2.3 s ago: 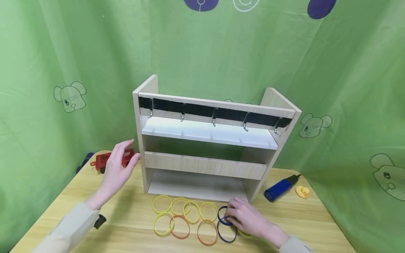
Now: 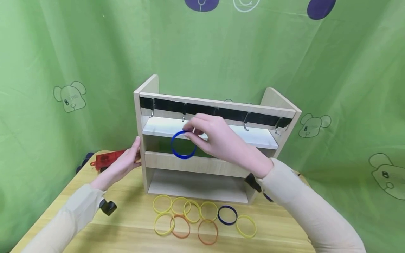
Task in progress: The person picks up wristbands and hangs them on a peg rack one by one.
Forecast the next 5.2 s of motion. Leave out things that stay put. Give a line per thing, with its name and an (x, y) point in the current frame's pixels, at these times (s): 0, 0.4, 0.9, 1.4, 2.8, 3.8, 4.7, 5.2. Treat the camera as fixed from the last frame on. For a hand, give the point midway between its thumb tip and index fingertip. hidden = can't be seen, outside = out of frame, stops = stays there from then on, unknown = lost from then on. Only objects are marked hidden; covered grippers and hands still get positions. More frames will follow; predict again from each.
blue wristband: (184, 145) (163, 124) (156, 125) (150, 127) stops
blue wristband: (228, 215) (228, 215) (228, 215) (228, 215) (227, 215) (227, 204) (203, 155) (187, 131)
right hand: (195, 134) (174, 112) (167, 114) (172, 117) (241, 206) (237, 193) (215, 144) (199, 118)

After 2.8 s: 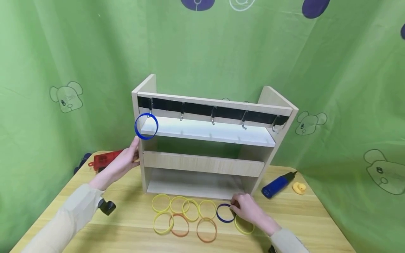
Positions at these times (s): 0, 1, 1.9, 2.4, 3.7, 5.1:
blue wristband: (226, 213) (225, 202) (201, 154) (185, 130) (181, 128) (181, 128)
right hand: (240, 204) (236, 191) (213, 143) (197, 117) (235, 185) (252, 210)

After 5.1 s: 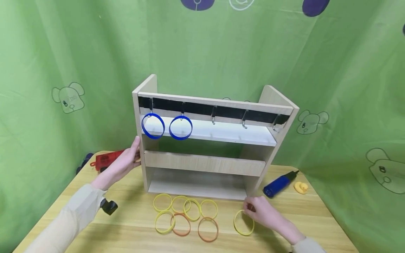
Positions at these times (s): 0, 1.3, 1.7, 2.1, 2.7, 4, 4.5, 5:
yellow wristband: (244, 222) (221, 141) (216, 131) (210, 131) stops
orange wristband: (208, 230) (208, 230) (208, 230) (208, 230) (208, 230) (217, 221) (235, 179) (247, 137)
right hand: (253, 209) (234, 129) (229, 119) (230, 125) (227, 190) (228, 209) (245, 170) (260, 127)

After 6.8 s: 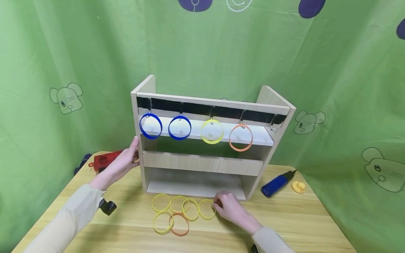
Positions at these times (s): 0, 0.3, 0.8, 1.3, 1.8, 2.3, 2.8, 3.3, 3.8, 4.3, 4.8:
yellow wristband: (207, 209) (208, 209) (218, 205) (236, 182) (259, 150) (271, 140) stops
right hand: (223, 203) (224, 203) (231, 193) (249, 171) (277, 140) (288, 132) (283, 139) (227, 186) (210, 202) (208, 202) (210, 199)

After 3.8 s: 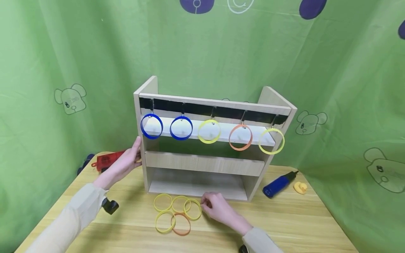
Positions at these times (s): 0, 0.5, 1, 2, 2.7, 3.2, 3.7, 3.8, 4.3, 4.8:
yellow wristband: (193, 209) (193, 209) (198, 210) (162, 156) (151, 124) stops
right hand: (211, 202) (209, 202) (212, 199) (176, 145) (165, 114) (169, 118) (190, 175) (193, 187) (197, 216) (199, 212)

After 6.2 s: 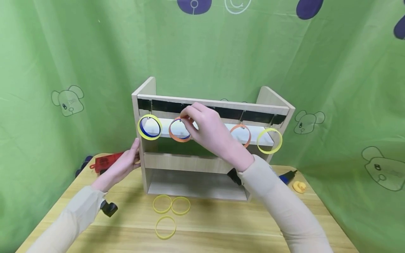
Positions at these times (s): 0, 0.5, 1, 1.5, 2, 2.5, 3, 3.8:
yellow wristband: (181, 205) (181, 205) (181, 205) (181, 205) (180, 206) (191, 210) (199, 190) (213, 132)
right hand: (193, 119) (195, 120) (198, 165) (201, 200) (199, 202) (202, 198) (211, 178) (226, 121)

